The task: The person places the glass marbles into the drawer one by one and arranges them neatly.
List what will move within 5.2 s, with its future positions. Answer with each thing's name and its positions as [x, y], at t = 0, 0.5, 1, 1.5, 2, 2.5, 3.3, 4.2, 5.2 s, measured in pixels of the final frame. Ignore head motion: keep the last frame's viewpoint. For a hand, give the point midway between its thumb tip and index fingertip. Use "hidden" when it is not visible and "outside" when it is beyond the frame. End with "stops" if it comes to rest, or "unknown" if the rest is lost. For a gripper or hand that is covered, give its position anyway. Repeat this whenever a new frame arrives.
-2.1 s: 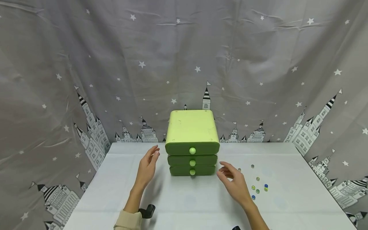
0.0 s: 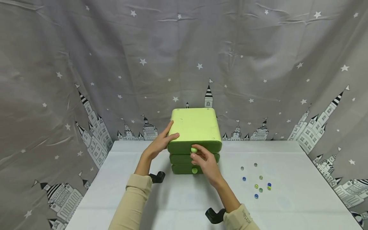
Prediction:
green top drawer with round knob: [194, 147] [194, 148] [194, 153] [194, 156] stops
right hand: [184, 150] [185, 151] [185, 159] [185, 169] [185, 174] [185, 176] [187, 180] [218, 184] [233, 175]

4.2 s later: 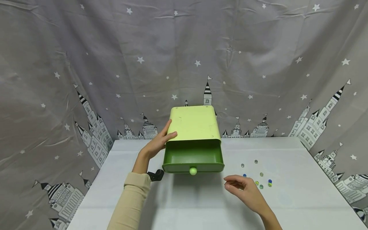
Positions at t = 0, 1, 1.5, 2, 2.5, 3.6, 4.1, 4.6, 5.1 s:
right hand: [217, 182] [233, 173] [236, 173] [237, 173] [238, 174] [238, 176] [238, 176] [237, 176] [236, 172]

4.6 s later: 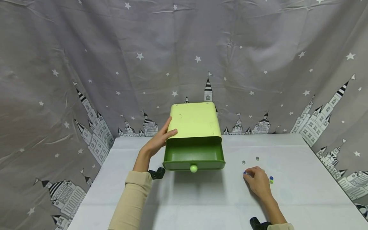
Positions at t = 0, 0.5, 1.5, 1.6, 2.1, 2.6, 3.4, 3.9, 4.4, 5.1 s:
blue glass marble: [245, 172] [244, 169] [235, 158] [233, 157] [222, 155] [205, 150] [199, 148] hidden hidden hidden
right hand: [238, 173] [237, 169] [227, 159] [225, 158] [213, 156] [197, 152] [191, 150] [192, 149] [192, 150] [194, 152]

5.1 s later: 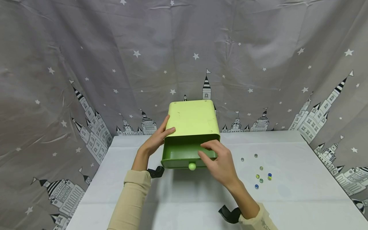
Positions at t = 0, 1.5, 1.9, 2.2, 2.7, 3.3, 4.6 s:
right hand: [192, 150] [232, 161] [238, 167] [242, 171] [247, 176] [248, 181] [249, 187]

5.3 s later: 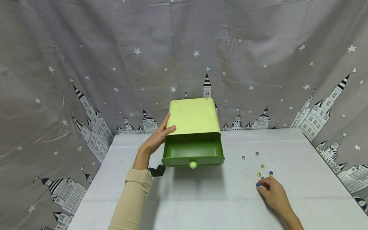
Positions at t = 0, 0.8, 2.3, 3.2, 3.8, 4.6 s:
blue glass marble: [258, 185] [258, 184] [255, 176] [241, 166] [222, 158] [209, 147]
right hand: [250, 186] [251, 185] [248, 177] [233, 167] [214, 159] [201, 149]

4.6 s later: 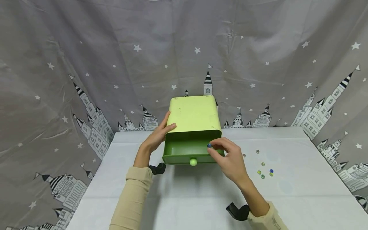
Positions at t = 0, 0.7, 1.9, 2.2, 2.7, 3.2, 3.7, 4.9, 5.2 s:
right hand: [201, 147] [200, 145] [205, 148] [211, 150] [227, 156] [246, 165] [253, 169] [256, 175] [256, 175]

